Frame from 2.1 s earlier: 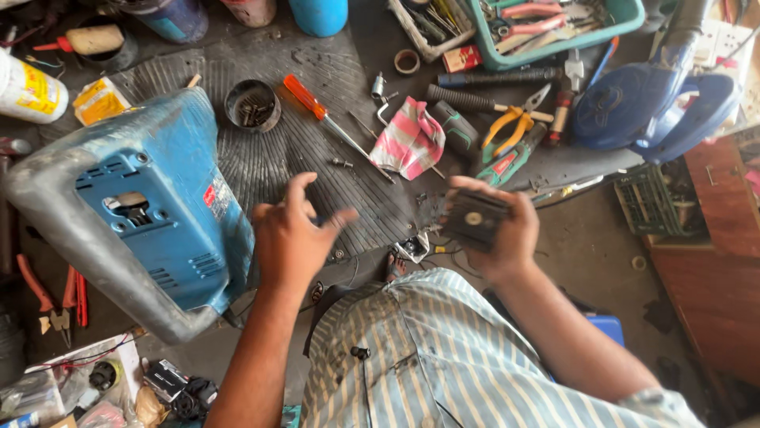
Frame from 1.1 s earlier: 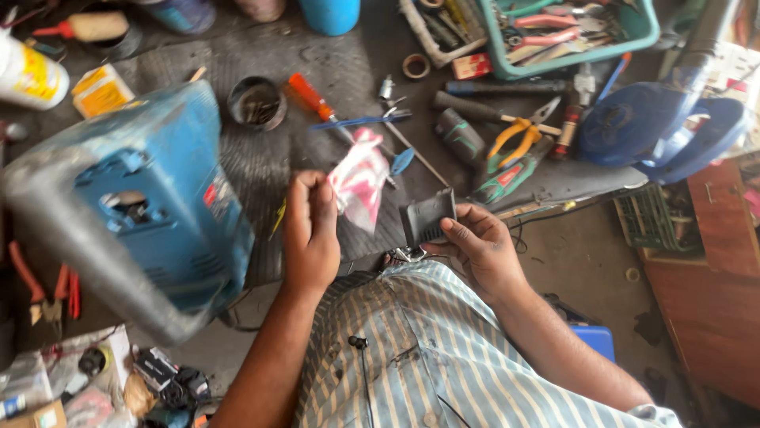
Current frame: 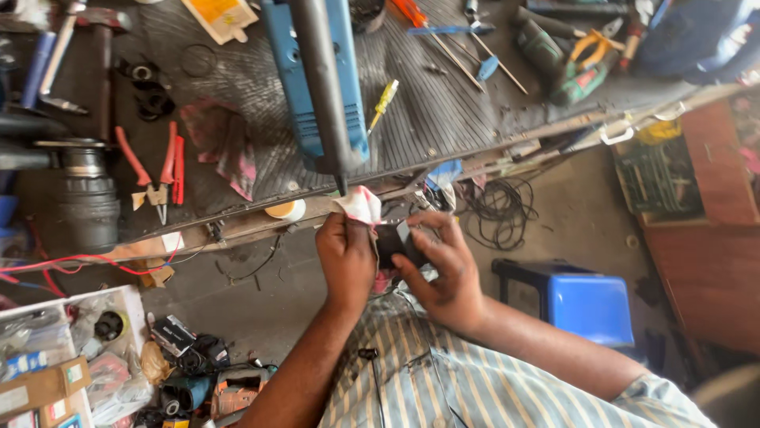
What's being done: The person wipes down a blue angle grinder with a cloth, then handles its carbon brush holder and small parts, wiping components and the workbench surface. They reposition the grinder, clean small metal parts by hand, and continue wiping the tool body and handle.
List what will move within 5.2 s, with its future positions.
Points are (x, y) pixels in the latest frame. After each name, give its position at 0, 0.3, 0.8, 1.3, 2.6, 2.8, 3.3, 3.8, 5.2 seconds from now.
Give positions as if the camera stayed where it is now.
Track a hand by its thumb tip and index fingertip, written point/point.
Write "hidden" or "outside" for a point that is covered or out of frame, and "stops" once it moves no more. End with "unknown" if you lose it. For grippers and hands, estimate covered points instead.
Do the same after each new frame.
pink and white checked cloth: (361, 209) (354, 261) (398, 251) (407, 162) (427, 25) (424, 19) stops
square black ribbed cover: (398, 244) (419, 263) (419, 266) (495, 164) (506, 96) (508, 87) stops
round black cup of screws: (367, 12) (367, 12) (367, 12) (367, 12) (448, 91) (448, 115) (455, 113) (458, 107) (457, 106)
left hand: (360, 207)/(372, 221) (369, 265)/(372, 248) (410, 255)/(404, 244) (425, 172)/(407, 159) (446, 132)/(456, 112) (438, 151)/(448, 131) (451, 126)/(453, 123) (460, 106)/(464, 109) (467, 102)/(468, 81)
right hand: (398, 261)/(408, 233) (429, 271)/(425, 248) (424, 280)/(439, 269) (506, 183)/(512, 168) (458, 56)/(448, 43) (479, 67)/(473, 56) (472, 141)/(471, 109) (474, 131)/(477, 102) (469, 106)/(469, 92)

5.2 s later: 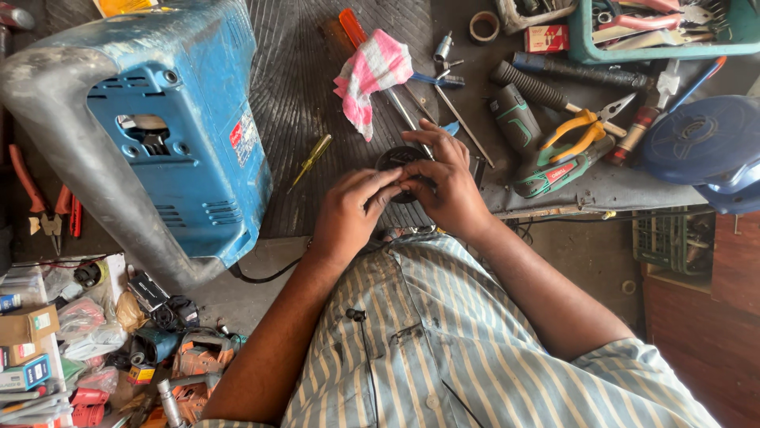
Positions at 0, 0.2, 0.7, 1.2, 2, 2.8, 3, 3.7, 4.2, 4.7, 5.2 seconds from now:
long metal screw: (398, 182) (385, 196) (370, 211) (10, 195) (86, 82) (80, 85) (76, 82) hidden hidden hidden hidden
left hand: (396, 190)/(397, 170) (395, 200)/(395, 187) (381, 215)/(384, 199) (51, 217)/(21, 217) (95, 87)/(72, 77) (89, 101)/(53, 50) (85, 91)/(60, 50) (83, 89)/(69, 59) (225, 331)/(214, 317) (384, 175)/(383, 171) (389, 174)/(385, 176)
right hand: (402, 191)/(403, 177) (410, 187)/(413, 173) (419, 179)/(419, 168) (414, 174)/(415, 164) (400, 184)/(407, 175) (204, 82)/(227, 101) (198, 82)/(227, 101) (233, 104)/(241, 100) (412, 209)/(417, 197) (405, 194)/(393, 177) (407, 194)/(403, 185)

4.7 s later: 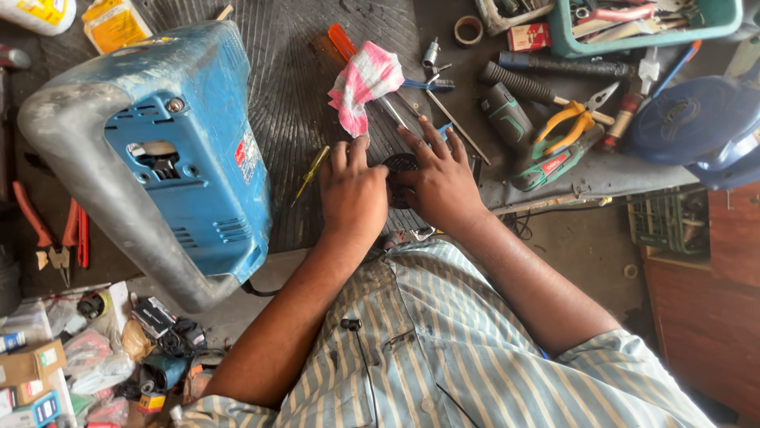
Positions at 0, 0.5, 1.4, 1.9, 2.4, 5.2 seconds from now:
left hand: (384, 178)/(383, 174) (388, 177)/(384, 180) (389, 180)/(386, 183) (390, 165)/(388, 160) (156, 342)/(132, 350) unknown
right hand: (406, 195)/(393, 179) (407, 195)/(403, 187) (450, 180)/(455, 177) (437, 183)/(437, 172) (329, 221)/(326, 212) (208, 212)/(189, 186)

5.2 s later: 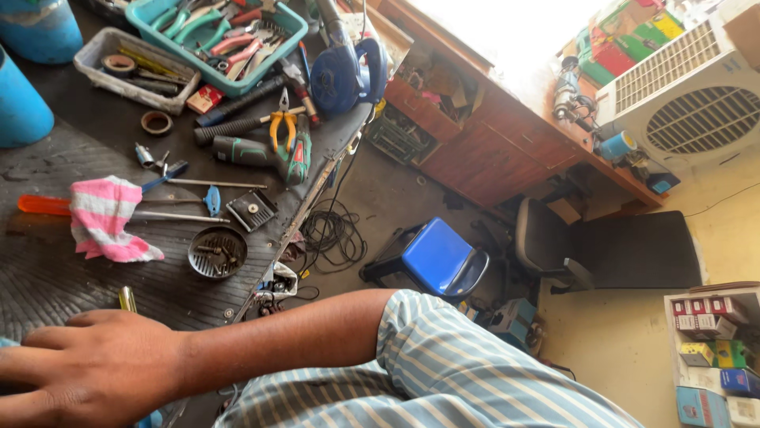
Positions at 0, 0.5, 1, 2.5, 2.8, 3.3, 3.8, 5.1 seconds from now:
small metal screw: hidden hidden hidden hidden hidden (206, 267) (195, 410) outside
right hand: (49, 416)/outside outside/(6, 399) outside (217, 266)/(219, 258) (212, 261)/(208, 257) (211, 272)/(205, 268) (227, 393)/(214, 393) outside/(166, 424)

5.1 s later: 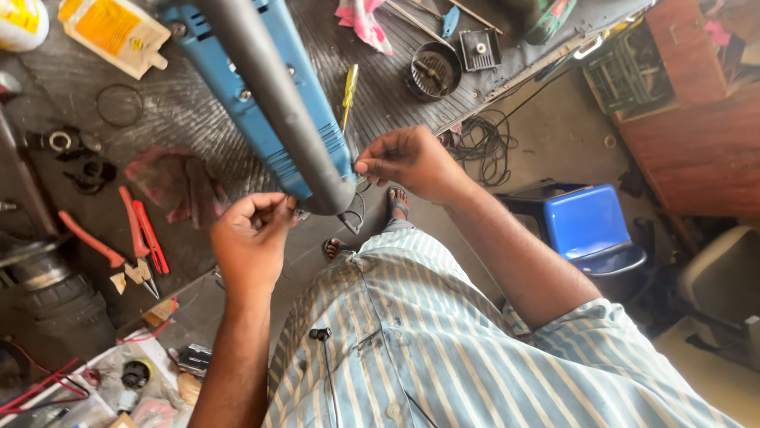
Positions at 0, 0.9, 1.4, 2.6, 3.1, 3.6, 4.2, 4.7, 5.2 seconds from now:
large blue power tool with grey handle: (261, 89) (261, 89) (261, 89) (261, 89) (242, 71) (243, 72) (248, 78) (246, 75) (256, 64)
left hand: (290, 201)/(287, 198) (292, 199)/(253, 152) (267, 196)/(242, 176) (270, 203)/(217, 146) (320, 126)/(246, 119) (326, 135)/(245, 129) (329, 132)/(252, 127) (327, 136)/(255, 128) (336, 130)/(261, 119)
right hand: (363, 170)/(362, 167) (354, 163)/(359, 152) (384, 143)/(394, 131) outside outside (504, 5)/outside (503, 0)/outside (503, 3)/outside outside

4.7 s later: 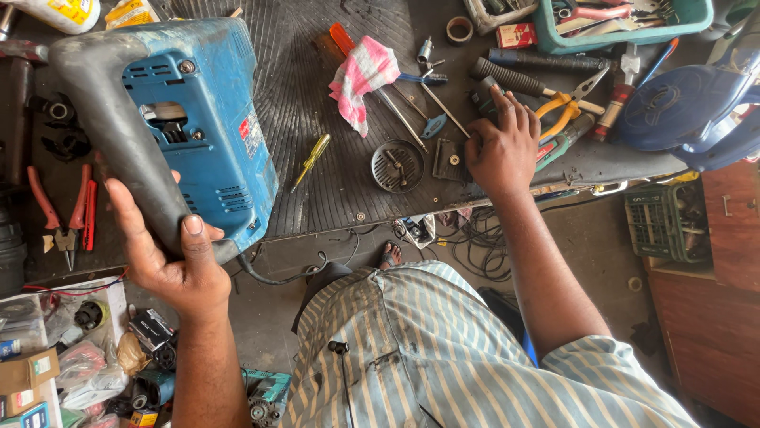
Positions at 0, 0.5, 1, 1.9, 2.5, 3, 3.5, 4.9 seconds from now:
pink and white checked cloth: (362, 77) (362, 77) outside (341, 24) (469, 49) (281, 300) (182, 317) (247, 363)
orange-handled screwdriver: (361, 68) (361, 68) (361, 68) (374, 89) outside (285, 310) (273, 338) (241, 406)
large blue power tool with grey handle: (169, 133) (173, 129) (185, 126) (188, 133) (196, 141) stops
left hand: (190, 217)/(115, 191) (187, 218)/(112, 188) (191, 211)/(125, 182) (193, 211)/(127, 180) (188, 226)/(112, 207) (243, 319)/(261, 287) (170, 342)/(162, 314) outside/(177, 398)
right hand: (476, 139)/(474, 129) (391, 86)/(390, 63) outside (339, 56)/(343, 32) (557, 60)/outside (275, 312)/(271, 271) (265, 341)/(272, 335) (261, 423)/(243, 415)

